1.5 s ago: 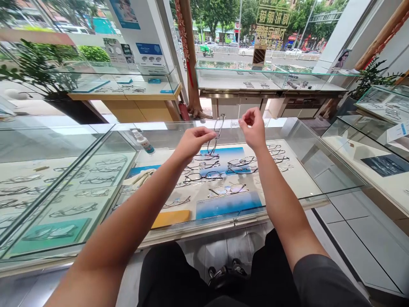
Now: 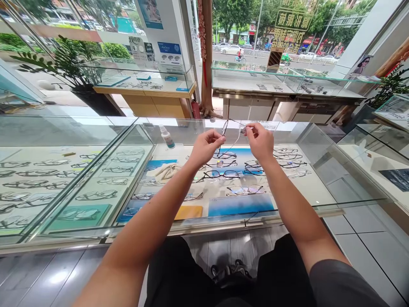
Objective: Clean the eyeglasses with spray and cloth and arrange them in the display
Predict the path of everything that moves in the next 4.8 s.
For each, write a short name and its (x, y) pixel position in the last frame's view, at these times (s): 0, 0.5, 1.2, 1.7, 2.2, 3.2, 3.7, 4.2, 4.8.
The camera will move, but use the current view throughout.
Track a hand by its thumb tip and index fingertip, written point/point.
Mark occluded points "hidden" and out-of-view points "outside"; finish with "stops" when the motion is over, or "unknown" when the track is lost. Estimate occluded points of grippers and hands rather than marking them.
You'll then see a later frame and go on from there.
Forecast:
thin metal-framed eyeglasses: (231, 133) (220, 131) (226, 129) (236, 130) (244, 125) (245, 125) (245, 126) (244, 125) (241, 128)
small spray bottle: (167, 138) (167, 138) (167, 138) (167, 138) (167, 138) (167, 138) (167, 138) (165, 135) (180, 127)
left hand: (228, 138)/(222, 143) (223, 132)/(216, 136) (229, 138)/(224, 141) (218, 137)/(215, 125) (163, 119)/(153, 105) (147, 123)/(141, 116) (150, 124)/(147, 118) (179, 134)/(166, 128) (161, 100)/(186, 134)
right hand: (247, 128)/(245, 129) (242, 134)/(240, 127) (221, 146)/(221, 138) (227, 138)/(224, 135) (232, 133)/(230, 131) (235, 132)/(231, 130) (234, 132)/(231, 130) (237, 130)/(233, 134) (235, 131)/(232, 138)

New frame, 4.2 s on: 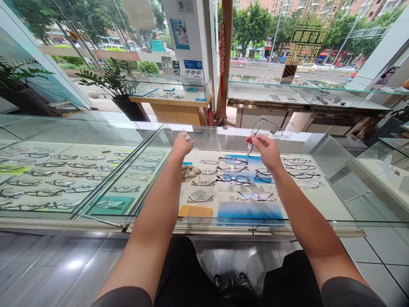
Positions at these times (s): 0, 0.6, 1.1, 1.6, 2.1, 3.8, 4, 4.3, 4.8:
thin metal-framed eyeglasses: (258, 133) (255, 136) (241, 142) (240, 143) (247, 138) (252, 139) stops
small spray bottle: (187, 139) (204, 133) (225, 142) (227, 144) (232, 147) (189, 138) stops
left hand: (197, 139)/(187, 133) (190, 111)/(206, 139) (227, 127)/(224, 150) (230, 129)/(227, 152) (238, 137)/(229, 156) (196, 144)/(187, 139) (183, 148)/(178, 135) (184, 160)/(184, 156) (180, 167)/(180, 163)
right hand: (251, 138)/(247, 141) (250, 139)/(246, 145) (243, 146)/(238, 152) (242, 148)/(236, 153) (248, 141)/(242, 145) (252, 138)/(248, 142) stops

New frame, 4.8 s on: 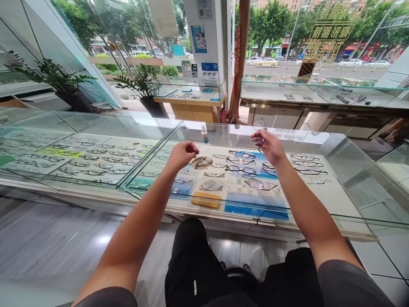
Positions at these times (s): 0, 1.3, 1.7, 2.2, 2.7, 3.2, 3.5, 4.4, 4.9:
thin metal-framed eyeglasses: (259, 133) (259, 132) (259, 131) (259, 132) (252, 134) (247, 138) (245, 140) stops
beige cleaning cloth: (202, 163) (202, 162) (206, 157) (220, 135) (241, 133) (243, 138) stops
left hand: (195, 156)/(196, 153) (204, 157)/(205, 154) (210, 154)/(205, 153) (220, 125)/(220, 126) (237, 136)/(242, 124) (243, 136)/(246, 130) (246, 137)/(245, 140) (243, 130)/(244, 139) (239, 124)/(240, 136)
right hand: (260, 131)/(256, 135) (260, 131)/(256, 135) (259, 131)/(255, 135) (258, 132)/(253, 136) (253, 136)/(248, 142) (249, 141)/(245, 148) (247, 142)/(244, 151) (246, 141)/(245, 147) (240, 145)/(239, 148)

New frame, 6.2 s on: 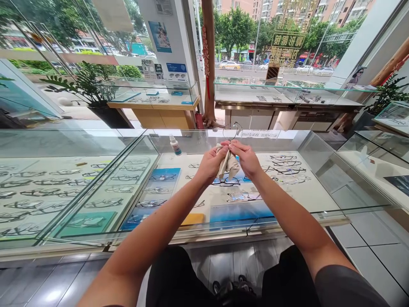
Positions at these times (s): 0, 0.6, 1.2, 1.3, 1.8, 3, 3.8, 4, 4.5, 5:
thin metal-framed eyeglasses: (232, 138) (233, 140) (233, 139) (233, 140) (231, 139) (252, 131) (252, 130) (244, 133) (235, 141) (229, 146)
beige cleaning cloth: (228, 162) (225, 161) (231, 160) (230, 161) (224, 163) (237, 148) (187, 162) (178, 162) stops
left hand: (230, 146)/(229, 151) (235, 151)/(233, 144) (232, 149)/(235, 152) (235, 153)/(237, 149) (229, 144)/(230, 147) (240, 158)/(236, 165) (184, 154)/(184, 152) (188, 146)/(198, 137) (209, 142)/(215, 139) (232, 156)/(222, 133)
right hand: (228, 145)/(222, 146) (231, 142)/(230, 145) (233, 141)/(234, 144) (233, 141)/(234, 144) (229, 145)/(230, 148) (243, 136)/(245, 141) (246, 135)/(246, 139) (239, 137)/(241, 141) (239, 141)/(240, 146) (238, 149)/(240, 154)

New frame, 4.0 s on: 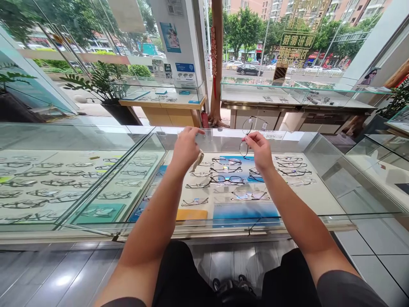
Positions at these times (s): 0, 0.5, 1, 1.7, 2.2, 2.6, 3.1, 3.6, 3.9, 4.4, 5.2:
thin metal-framed eyeglasses: (250, 133) (241, 141) (234, 145) (224, 131) (224, 133) stops
left hand: (194, 144)/(204, 135) (215, 141)/(221, 138) (237, 155)/(228, 132) (220, 135)/(202, 127) (223, 137)/(203, 128) (223, 137)/(205, 130) (223, 137)/(209, 129) (223, 138)/(206, 129) stops
right hand: (244, 137)/(246, 141) (245, 141)/(245, 146) (244, 148)/(245, 153) (250, 136)/(248, 130) (238, 140)/(243, 131) (237, 141)/(244, 132) (238, 141)/(245, 133) (237, 141)/(245, 134) (237, 141)/(244, 134) (237, 141)/(245, 133) (239, 138)/(241, 134)

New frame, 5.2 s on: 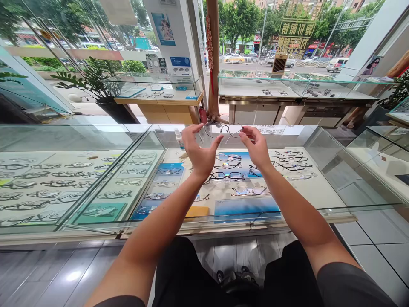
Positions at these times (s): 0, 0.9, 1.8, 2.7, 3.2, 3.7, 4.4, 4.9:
thin metal-framed eyeglasses: (224, 130) (229, 134) (233, 144) (261, 154) (259, 157) (260, 158) (260, 158) hidden
left hand: (224, 136)/(204, 125) (227, 138)/(212, 124) (231, 147)/(226, 129) (230, 147)/(227, 136) (232, 158)/(231, 146) (235, 160)/(232, 147) (234, 161)/(233, 148) (227, 160)/(228, 139)
right hand: (239, 133)/(241, 129) (247, 128)/(243, 127) (239, 145)/(239, 148) (263, 152)/(262, 155) (264, 154)/(259, 154) (263, 156)/(261, 156) (260, 157)/(260, 156) (225, 161)/(224, 159)

